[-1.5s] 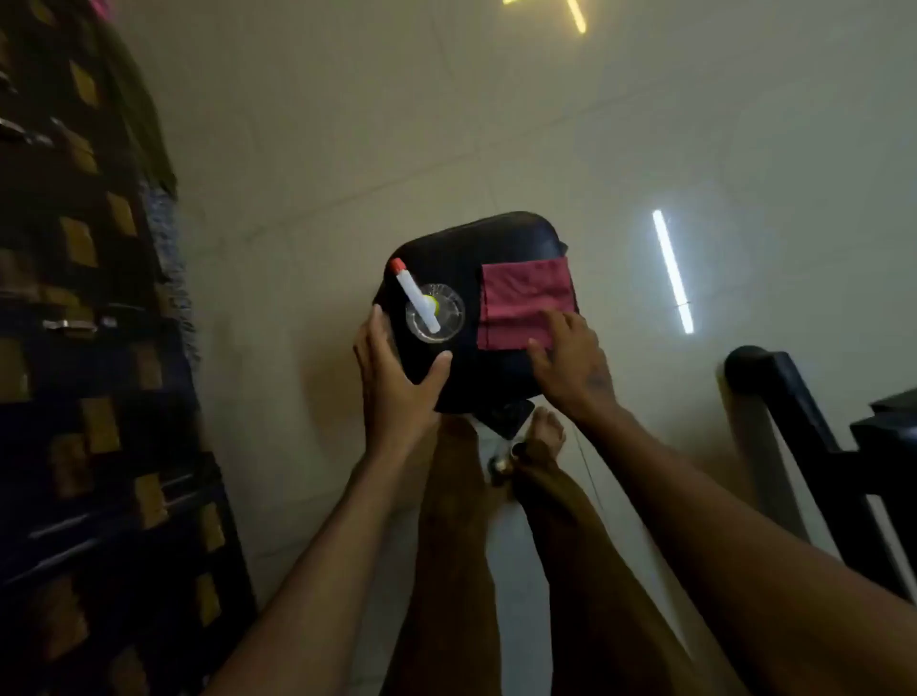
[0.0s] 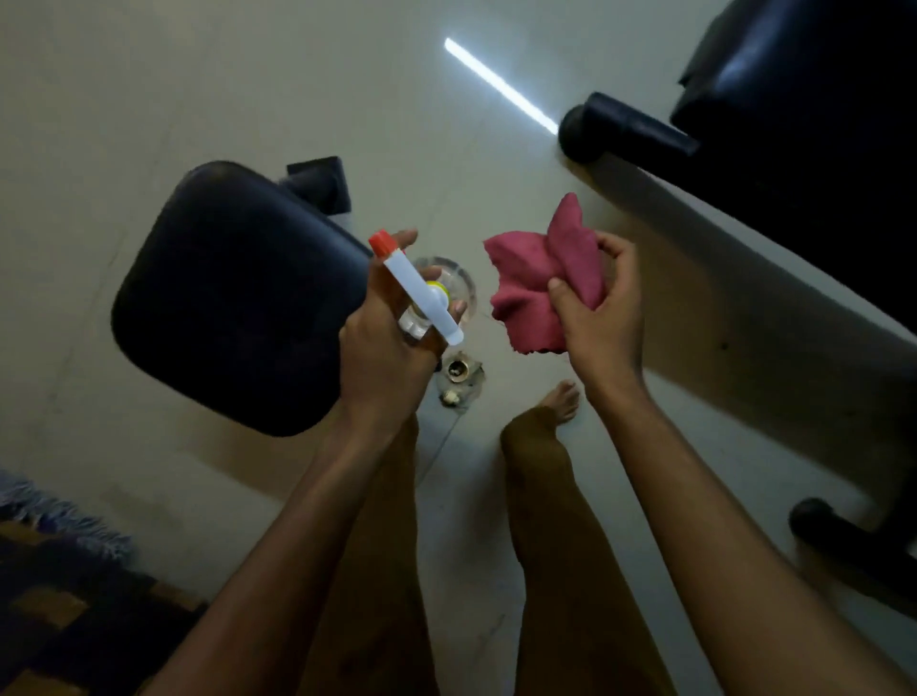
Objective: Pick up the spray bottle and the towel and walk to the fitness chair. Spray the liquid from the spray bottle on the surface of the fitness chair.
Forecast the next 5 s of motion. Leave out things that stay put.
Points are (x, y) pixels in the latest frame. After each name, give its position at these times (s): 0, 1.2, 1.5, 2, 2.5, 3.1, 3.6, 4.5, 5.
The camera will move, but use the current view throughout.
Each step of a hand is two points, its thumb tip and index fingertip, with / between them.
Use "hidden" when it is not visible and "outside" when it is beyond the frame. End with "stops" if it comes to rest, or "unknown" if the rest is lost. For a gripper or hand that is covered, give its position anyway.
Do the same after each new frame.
clear spray bottle with white and red trigger head: (430, 296) outside outside outside outside outside outside outside outside
pink towel: (545, 276) outside outside stops
left hand: (449, 308)/(411, 234) outside outside outside outside (833, 123)/(815, 50) (791, 186)/(774, 128) (912, 167)/outside outside
right hand: (552, 277)/(591, 235) outside outside outside outside outside outside outside outside

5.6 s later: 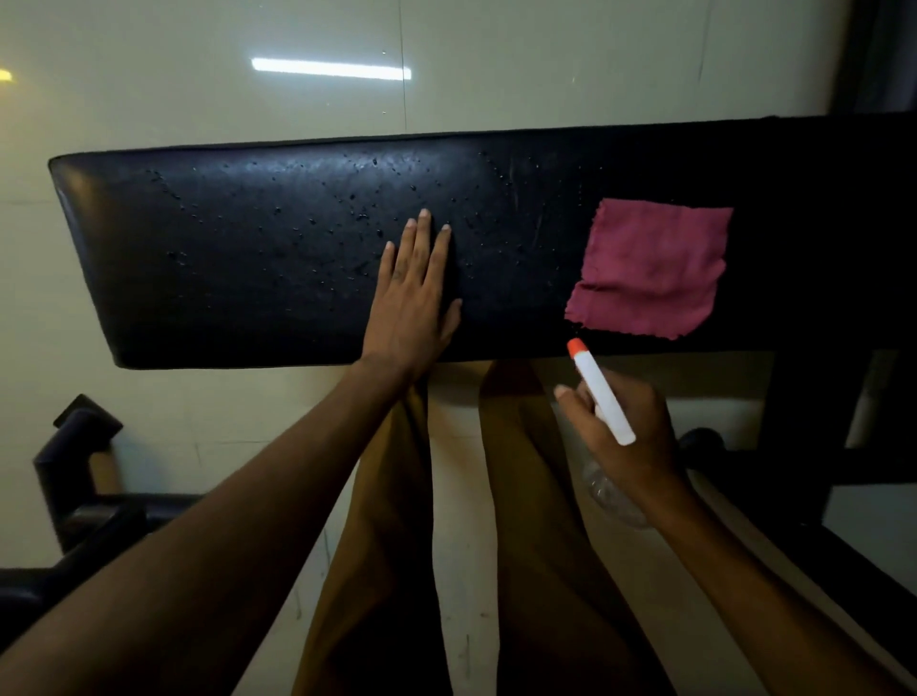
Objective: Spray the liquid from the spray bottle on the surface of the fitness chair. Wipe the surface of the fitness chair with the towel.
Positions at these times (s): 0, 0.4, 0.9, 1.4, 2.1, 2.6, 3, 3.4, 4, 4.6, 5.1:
clear spray bottle with white and red trigger head: (609, 428) (568, 403) (454, 329) (393, 368) (508, 390) (777, 294) (831, 253) (802, 260) (811, 253) stops
pink towel: (652, 268) (652, 268) (652, 268) (652, 268) (652, 268) (652, 268) (652, 268) (652, 272) (639, 281) (491, 285) (421, 204)
left hand: (456, 297)/(436, 223) (457, 290)/(402, 217) (298, 287)/(219, 233) (224, 325)/(141, 290) (316, 351)/(276, 289) (496, 312)/(495, 238) (605, 293)/(613, 223) (643, 257)/(651, 191) (629, 283)/(634, 267) (456, 295)/(457, 261) (260, 249)/(221, 200)
right hand: (558, 391)/(585, 420) (512, 371)/(532, 386) (334, 314)/(351, 338) (243, 371)/(244, 387) (397, 376)/(389, 387) (787, 238)/(799, 258) outside (832, 271)/(905, 254) (672, 280)/(698, 252) (494, 262)/(508, 252) (343, 239)/(363, 164)

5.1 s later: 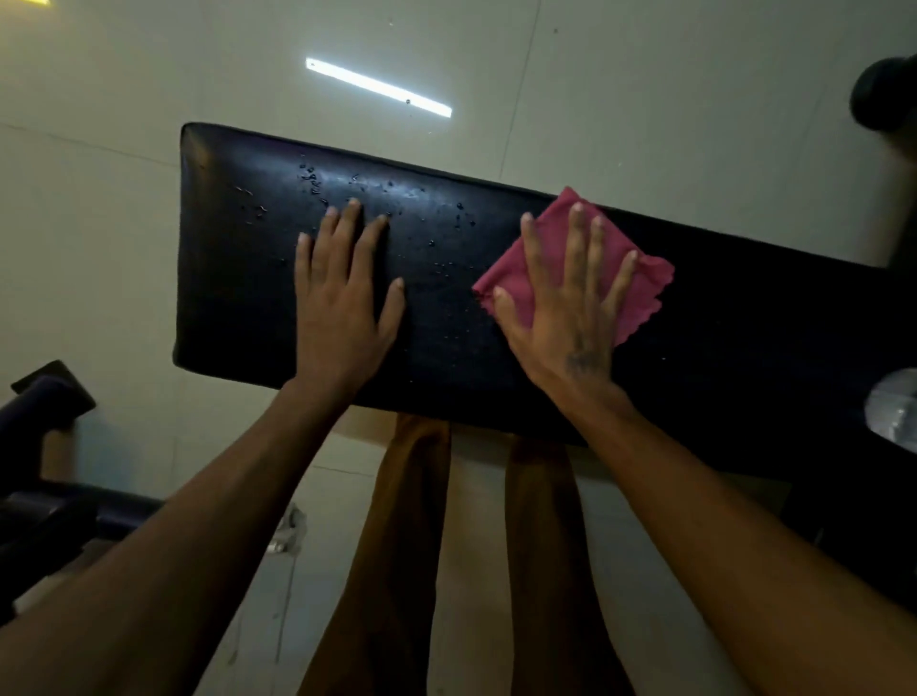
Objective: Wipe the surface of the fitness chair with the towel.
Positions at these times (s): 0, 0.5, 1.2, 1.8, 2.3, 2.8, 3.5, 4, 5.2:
pink towel: (570, 273) (503, 241) (551, 297) (599, 365) (578, 372) (590, 312) (380, 191) (252, 208) (376, 350)
left hand: (398, 280)/(372, 218) (401, 287)/(372, 221) (395, 287)/(368, 218) (397, 286)/(371, 217) (396, 285)/(373, 219) (397, 294)/(370, 224) (292, 353)/(267, 289) (222, 268)/(169, 197) (426, 370)/(381, 314)
right hand: (494, 293)/(535, 221) (438, 245)/(455, 188) (498, 307)/(505, 257) (547, 380)/(556, 326) (527, 382)/(546, 332) (534, 306)/(566, 255) (309, 196)/(315, 136) (275, 242)/(284, 177) (431, 291)/(446, 248)

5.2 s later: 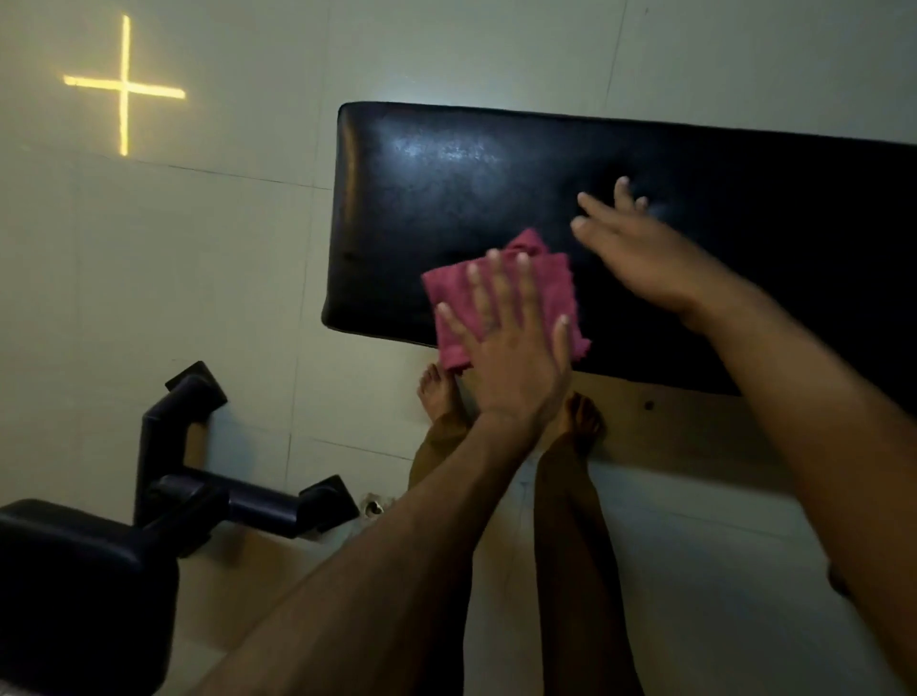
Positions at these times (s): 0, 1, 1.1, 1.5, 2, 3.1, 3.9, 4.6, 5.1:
pink towel: (504, 303) (438, 209) (421, 167) (374, 179) (383, 293) (549, 313) (564, 232) (547, 151) (646, 177)
left hand: (562, 313)/(515, 259) (491, 232)/(481, 155) (474, 171)/(455, 99) (388, 161)/(337, 123) (410, 278)/(345, 279) (450, 257)/(434, 200) (415, 249)/(395, 193) (456, 285)/(462, 225) (508, 286)/(497, 221)
right hand: (573, 223)/(580, 188) (613, 306)/(640, 225) (611, 307)/(638, 224) (604, 306)/(633, 230) (604, 308)/(632, 230) (514, 359)/(527, 293) (523, 235)/(567, 190) (529, 149)/(542, 106) (622, 202)/(629, 149)

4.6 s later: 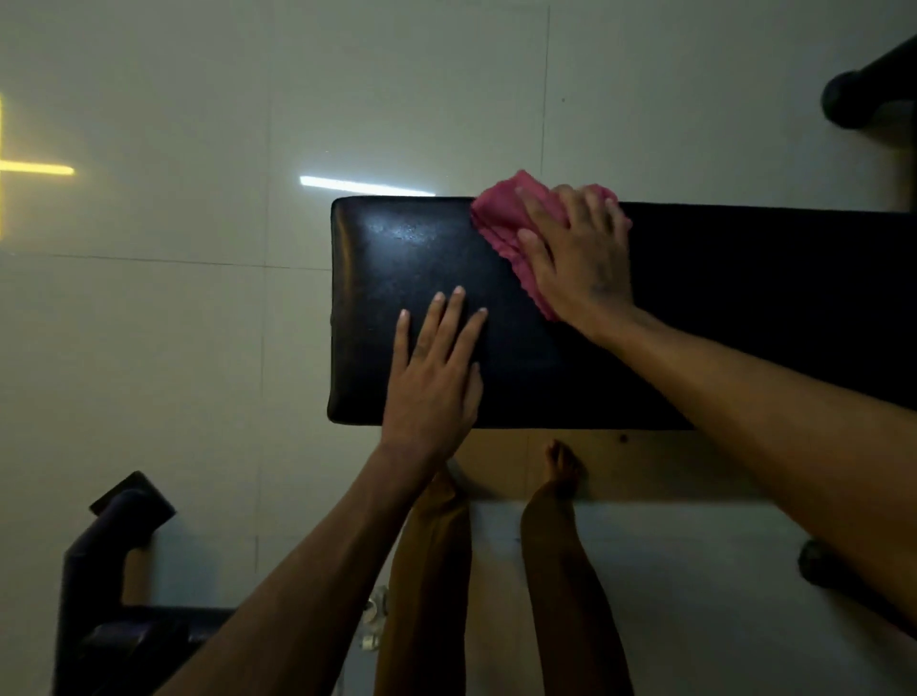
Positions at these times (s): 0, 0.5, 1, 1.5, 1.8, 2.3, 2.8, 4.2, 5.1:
pink towel: (542, 232) (630, 250) (760, 224) (697, 337) (676, 362) (660, 389) (758, 384) (801, 295) (852, 383)
left hand: (473, 363)/(474, 306) (525, 358)/(506, 299) (554, 354)/(559, 290) (582, 344)/(583, 279) (577, 345)/(573, 284) (537, 368)/(525, 299) (576, 386)/(573, 312) (695, 341)/(677, 288) (711, 333)/(685, 280)
right hand: (528, 233)/(530, 194) (616, 273)/(611, 227) (746, 220)/(751, 191) (669, 369)/(670, 325) (630, 377)/(650, 331) (643, 413)/(641, 367) (749, 386)/(778, 366) (788, 321)/(798, 281) (838, 420)/(858, 371)

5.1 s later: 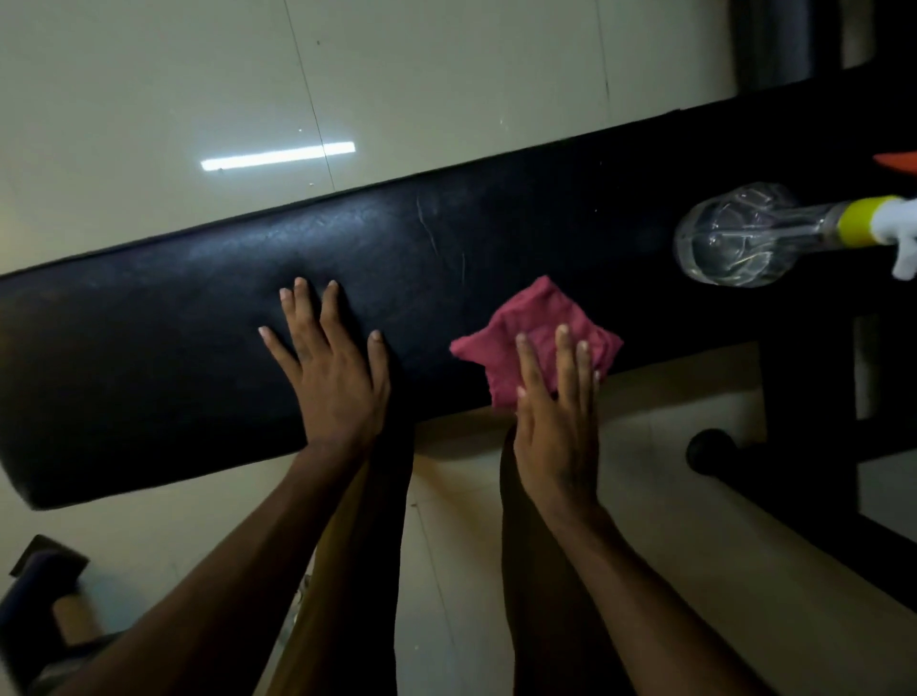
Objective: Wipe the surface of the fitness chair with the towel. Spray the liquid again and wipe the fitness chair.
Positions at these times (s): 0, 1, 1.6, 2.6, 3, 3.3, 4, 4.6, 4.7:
clear spray bottle with white and red trigger head: (795, 230) (795, 230) (795, 230) (778, 214) (740, 333) (707, 414) (857, 467) outside outside
pink towel: (536, 343) (573, 322) (439, 232) (425, 254) stops
left hand: (371, 331)/(325, 284) (374, 339)/(327, 280) (364, 348)/(324, 283) (569, 349)/(559, 280) (575, 346)/(562, 276) (578, 346)/(556, 279) (631, 358)/(635, 287) (645, 353)/(641, 283) (644, 352)/(639, 284)
right hand: (522, 388)/(530, 333) (526, 329)/(577, 308) (398, 268)/(420, 212) (829, 159)/(872, 125) (769, 285)/(758, 311) (705, 353)/(716, 382) (873, 403)/(883, 425) outside outside

